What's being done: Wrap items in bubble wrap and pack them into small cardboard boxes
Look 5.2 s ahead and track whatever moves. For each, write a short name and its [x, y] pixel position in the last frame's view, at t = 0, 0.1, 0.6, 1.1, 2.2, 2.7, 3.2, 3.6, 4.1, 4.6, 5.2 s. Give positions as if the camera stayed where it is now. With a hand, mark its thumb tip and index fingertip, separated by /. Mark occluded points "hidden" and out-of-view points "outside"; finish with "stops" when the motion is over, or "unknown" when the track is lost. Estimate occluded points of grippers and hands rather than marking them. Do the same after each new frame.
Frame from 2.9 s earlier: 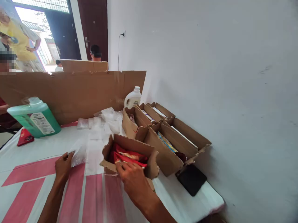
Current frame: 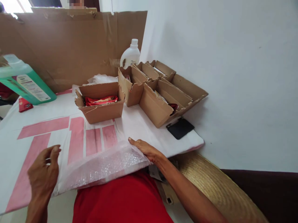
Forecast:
long bubble wrap sheet: [103, 166] [107, 164] [111, 158] [107, 150] [108, 163] [105, 160] [105, 156] [105, 154] [105, 155] [104, 156] [113, 150]
left hand: [60, 148]/[63, 150] [72, 159]/[73, 155] [111, 158]/[111, 150] unknown
right hand: [127, 138]/[133, 150] [126, 138]/[132, 150] [135, 131]/[141, 141] [69, 167]/[78, 142] [146, 166]/[138, 151] [144, 151]/[142, 153] [143, 146]/[143, 149] [142, 144]/[144, 150] [143, 142]/[144, 147] [115, 170]/[119, 147] [114, 167]/[108, 157]

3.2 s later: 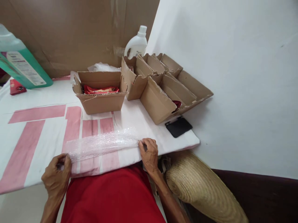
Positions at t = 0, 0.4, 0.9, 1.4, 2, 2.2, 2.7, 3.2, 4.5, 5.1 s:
long bubble wrap sheet: [101, 147] [101, 145] [101, 146] [100, 147] [110, 143] [110, 143] [109, 143] [109, 143] [123, 136] [120, 137]
left hand: [69, 157]/[66, 156] [70, 156]/[65, 152] [107, 158]/[110, 145] [107, 158]/[111, 146] [106, 160]/[109, 145] [105, 161]/[108, 145] [71, 158]/[63, 160] [83, 153]/[80, 155] [116, 142]/[117, 142] [120, 140]/[110, 137]
right hand: [140, 141]/[140, 144] [139, 138]/[141, 145] [141, 137]/[141, 141] [111, 163]/[117, 140] [109, 159]/[104, 148] [105, 159]/[101, 149] [102, 165]/[99, 152] [103, 166]/[100, 152] [121, 151]/[119, 142] [118, 153]/[120, 146]

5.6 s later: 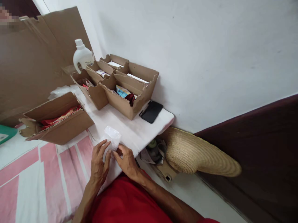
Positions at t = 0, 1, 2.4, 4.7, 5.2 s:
small cardboard box with red snack packets: [58, 120] [58, 120] [58, 120] outside outside
long bubble wrap sheet: [111, 139] [114, 146] [71, 120] outside outside
left hand: [109, 151]/[110, 143] [107, 152]/[103, 147] [49, 121]/[49, 116] outside unknown
right hand: [113, 152]/[112, 151] [118, 138]/[115, 129] [70, 114]/[67, 110] unknown

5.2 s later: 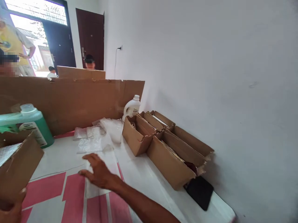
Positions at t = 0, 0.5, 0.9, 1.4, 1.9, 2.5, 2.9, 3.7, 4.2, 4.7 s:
small cardboard box with red and brown packets: [138, 134] [135, 134] [126, 161] [122, 168] [123, 167] [117, 159] [119, 165] stops
wide bubble wrap sheet: hidden hidden hidden hidden hidden [57, 131] outside outside outside outside
small bubble wrap piece: hidden hidden hidden hidden hidden [53, 158] outside [66, 208] stops
right hand: [77, 174]/[79, 159] [132, 140]/[134, 139] [141, 170]/[138, 176] [143, 187]/[149, 168] [140, 185]/[141, 171] [133, 176]/[135, 166] outside/[117, 213] outside outside outside

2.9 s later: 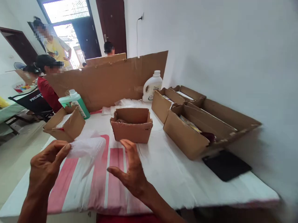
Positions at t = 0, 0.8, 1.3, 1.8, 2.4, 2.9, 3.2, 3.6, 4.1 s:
wide bubble wrap sheet: [88, 149] [139, 186] [148, 187] [161, 206] [160, 208] [146, 210] [93, 195] [130, 181] [143, 179]
small bubble wrap piece: [86, 165] [100, 147] stops
left hand: [72, 146]/[69, 149] [118, 180]/[114, 165] [133, 192]/[129, 170] [131, 175]/[136, 175] [139, 188]/[145, 180] [124, 192]/[130, 194] outside [147, 201]/[149, 206] unknown
right hand: [110, 165]/[121, 141] [141, 166]/[149, 175] [151, 163]/[157, 178] [157, 174]/[159, 188] [151, 180]/[152, 182] [138, 183]/[140, 188] [125, 161]/[127, 165] [143, 155]/[144, 157] [112, 176]/[119, 154]

